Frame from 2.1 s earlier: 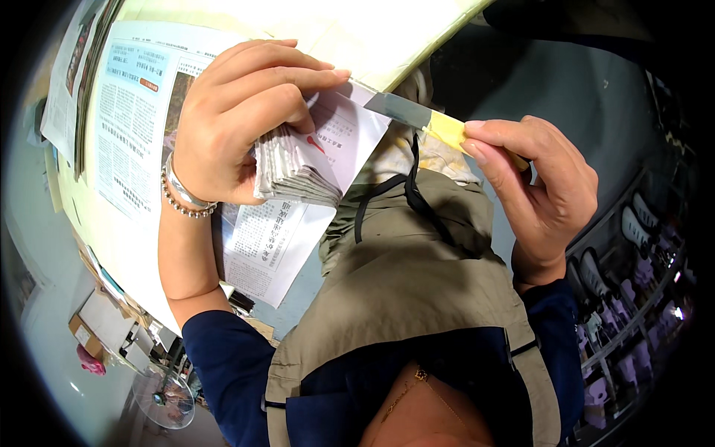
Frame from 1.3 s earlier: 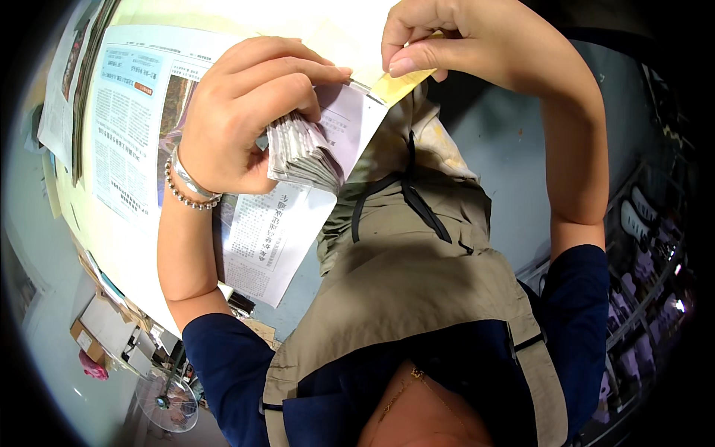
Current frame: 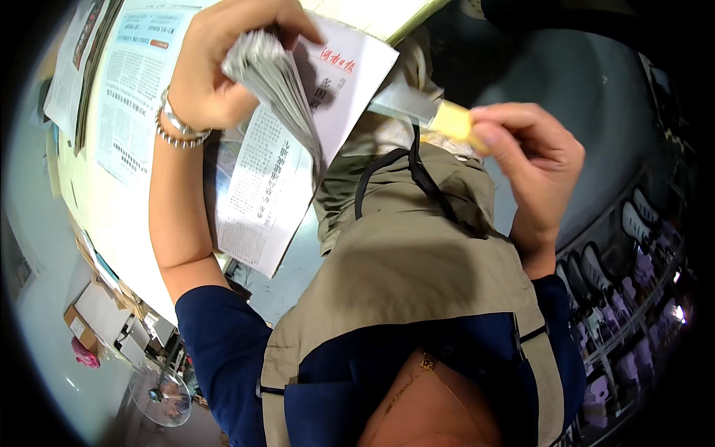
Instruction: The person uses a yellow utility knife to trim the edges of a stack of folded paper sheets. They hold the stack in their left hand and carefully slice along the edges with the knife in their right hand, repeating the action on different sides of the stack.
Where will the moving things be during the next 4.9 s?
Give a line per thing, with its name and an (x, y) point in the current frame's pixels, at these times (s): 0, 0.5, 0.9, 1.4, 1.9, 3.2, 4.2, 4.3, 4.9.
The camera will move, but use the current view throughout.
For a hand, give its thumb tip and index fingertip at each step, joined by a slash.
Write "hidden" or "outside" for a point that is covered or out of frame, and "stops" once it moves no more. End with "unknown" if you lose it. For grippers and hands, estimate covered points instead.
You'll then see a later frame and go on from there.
yellow utility knife: (449, 120) (402, 95) (443, 88) (436, 56) (425, 48) (425, 46) (446, 114) (459, 98) (455, 83)
stack of folded newspaper sheets: (286, 125) (291, 113) (295, 110) (299, 108) (295, 117) (301, 111) (278, 130) (282, 124) (288, 120)
left hand: (292, 91)/(280, 49) (294, 153)/(270, 69) (304, 140)/(273, 70) (309, 137)/(283, 74) (307, 127)/(284, 77) (312, 162)/(293, 68) (277, 101)/(258, 55) (282, 109)/(258, 58) (310, 86)/(266, 75)
right hand: (461, 132)/(461, 121) (423, 110)/(429, 95) (459, 103)/(468, 86) (467, 66)/(463, 51) (453, 57)/(451, 43) (424, 34)/(425, 30) (449, 144)/(449, 132) (474, 112)/(477, 98) (474, 89)/(478, 73)

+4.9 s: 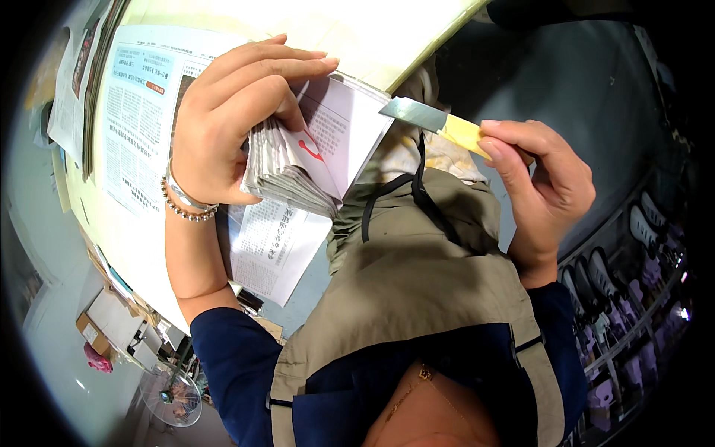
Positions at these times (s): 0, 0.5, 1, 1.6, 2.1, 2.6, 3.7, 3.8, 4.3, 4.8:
yellow utility knife: (459, 131) (446, 105) (450, 111) (450, 112) (450, 112) (450, 112) (441, 115) (447, 114) (466, 129) (454, 127)
left hand: (310, 138)/(265, 127) (307, 139)/(281, 126) (312, 129)/(274, 132) stops
right hand: (479, 136)/(484, 122) (479, 115)/(477, 97) (481, 117)/(482, 104) (482, 116)/(484, 104) unknown

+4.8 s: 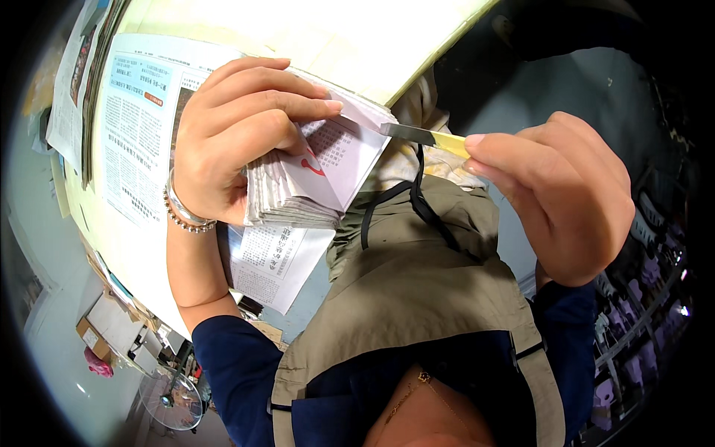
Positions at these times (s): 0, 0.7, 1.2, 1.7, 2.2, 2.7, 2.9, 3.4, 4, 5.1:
yellow utility knife: (449, 143) (414, 90) (410, 122) (301, 275) (395, 236) (428, 149) (430, 154) (457, 150) (439, 152) (445, 134)
stack of folded newspaper sheets: (293, 190) (301, 182) (296, 186) (282, 201) (290, 192) (297, 186) (294, 186) (291, 189) (290, 192) (286, 192)
left hand: (306, 184)/(282, 149) (319, 172)/(290, 136) (307, 190)/(286, 120) (287, 136)/(253, 109) (298, 147)/(251, 117) (297, 192)/(274, 129) (314, 202)/(267, 136) (312, 177)/(275, 144) (313, 170)/(277, 149) (309, 166)/(279, 149)
right hand: (484, 162)/(489, 142) (413, 77)/(419, 71) (408, 113)/(408, 105) (303, 284)/(303, 272) (414, 235)/(410, 226) (445, 163)/(456, 155) (446, 168)/(456, 157) (478, 160)/(487, 146) (458, 165)/(469, 152) (469, 139)/(472, 128)

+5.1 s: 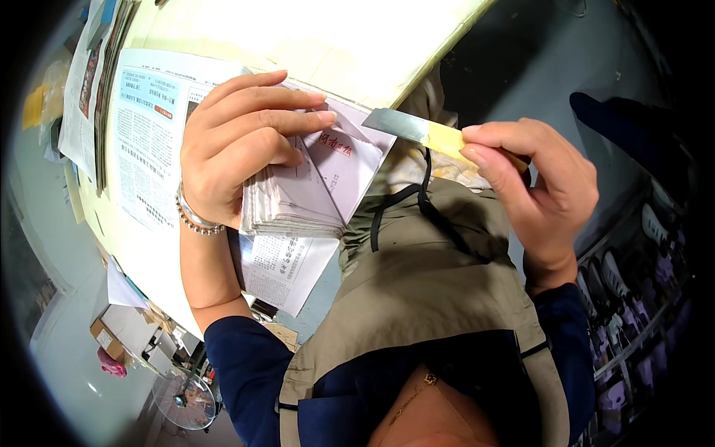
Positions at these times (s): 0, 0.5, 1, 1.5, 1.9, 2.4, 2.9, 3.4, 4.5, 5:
yellow utility knife: (445, 140) (430, 102) (424, 104) (415, 91) (417, 84) (418, 110) (349, 239) (345, 291) (414, 169) (436, 167)
stack of folded newspaper sheets: (293, 201) (294, 202) (294, 202) (298, 197) (299, 198) (305, 192) (289, 208) (279, 214) (302, 194) (297, 203)
left hand: (314, 175)/(285, 160) (314, 181)/(285, 160) (316, 170)/(280, 159) (319, 179)/(290, 154) (321, 184)/(295, 150) (329, 191)/(304, 141) (300, 152)/(262, 134) (267, 136)/(241, 126) (311, 170)/(268, 153) (311, 180)/(285, 142)
right hand: (469, 144)/(471, 132) (446, 91)/(450, 83) (439, 90)/(445, 82) (406, 70)/(429, 65) (414, 67)/(432, 57) (417, 97)/(429, 92) (353, 235)/(351, 226) (357, 286)/(354, 277) (430, 189)/(440, 177) (449, 187)/(459, 175)

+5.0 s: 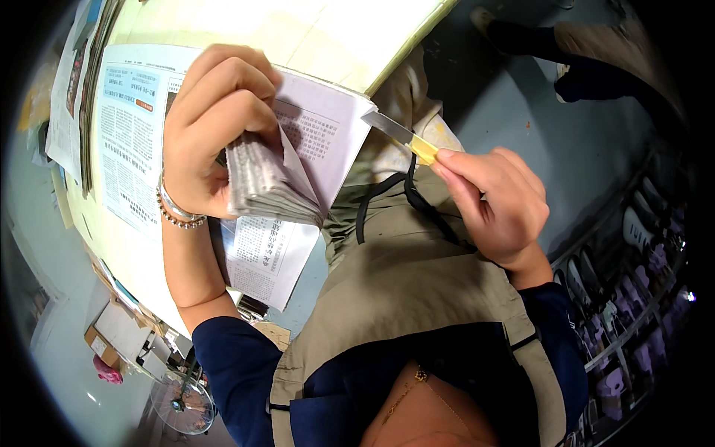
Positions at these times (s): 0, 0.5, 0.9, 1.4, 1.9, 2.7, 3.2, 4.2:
yellow utility knife: (422, 148) (417, 150) (450, 140) (413, 144) (406, 145) (402, 143) (421, 116) (367, 160)
left hand: (292, 163)/(264, 126) (297, 161)/(259, 130) (294, 158)/(259, 138) (294, 161)/(260, 141) (289, 160)/(257, 144) (281, 165)/(256, 144) (293, 169)/(270, 133) (300, 152)/(269, 115)
right hand: (437, 168)/(447, 155) (428, 169)/(439, 156) (458, 158)/(475, 138) (433, 154)/(442, 141) (422, 159)/(433, 141) (417, 157)/(431, 139) (452, 113)/(448, 97) (364, 152)/(366, 142)

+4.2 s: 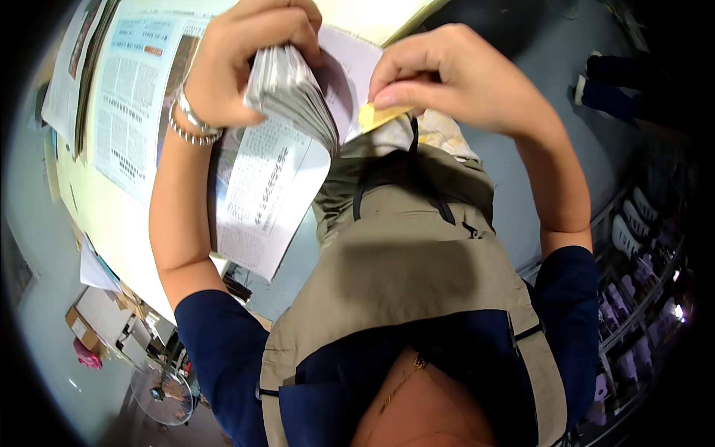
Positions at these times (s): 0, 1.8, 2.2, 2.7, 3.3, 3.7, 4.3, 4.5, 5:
yellow utility knife: (380, 114) (434, 104) (442, 114) (441, 113) (464, 100) (469, 82) (435, 54) (426, 32) (425, 10)
stack of folded newspaper sheets: (286, 127) (286, 123) (286, 128) (295, 122) (297, 124) (297, 128) (299, 123) (302, 120) (311, 115)
left hand: (316, 94)/(288, 58) (306, 106)/(281, 69) (307, 108)/(273, 77) (316, 100)/(282, 75) (312, 106)/(284, 75) (304, 119)/(283, 76) (306, 111)/(291, 71) (314, 102)/(301, 65) (325, 104)/(315, 63)
right hand: (380, 104)/(381, 98) (445, 121)/(457, 104) (450, 131)/(465, 113) (447, 130)/(461, 110) (477, 112)/(486, 95) (485, 90)/(490, 75) (464, 55)/(458, 45) (449, 24)/(449, 22) outside

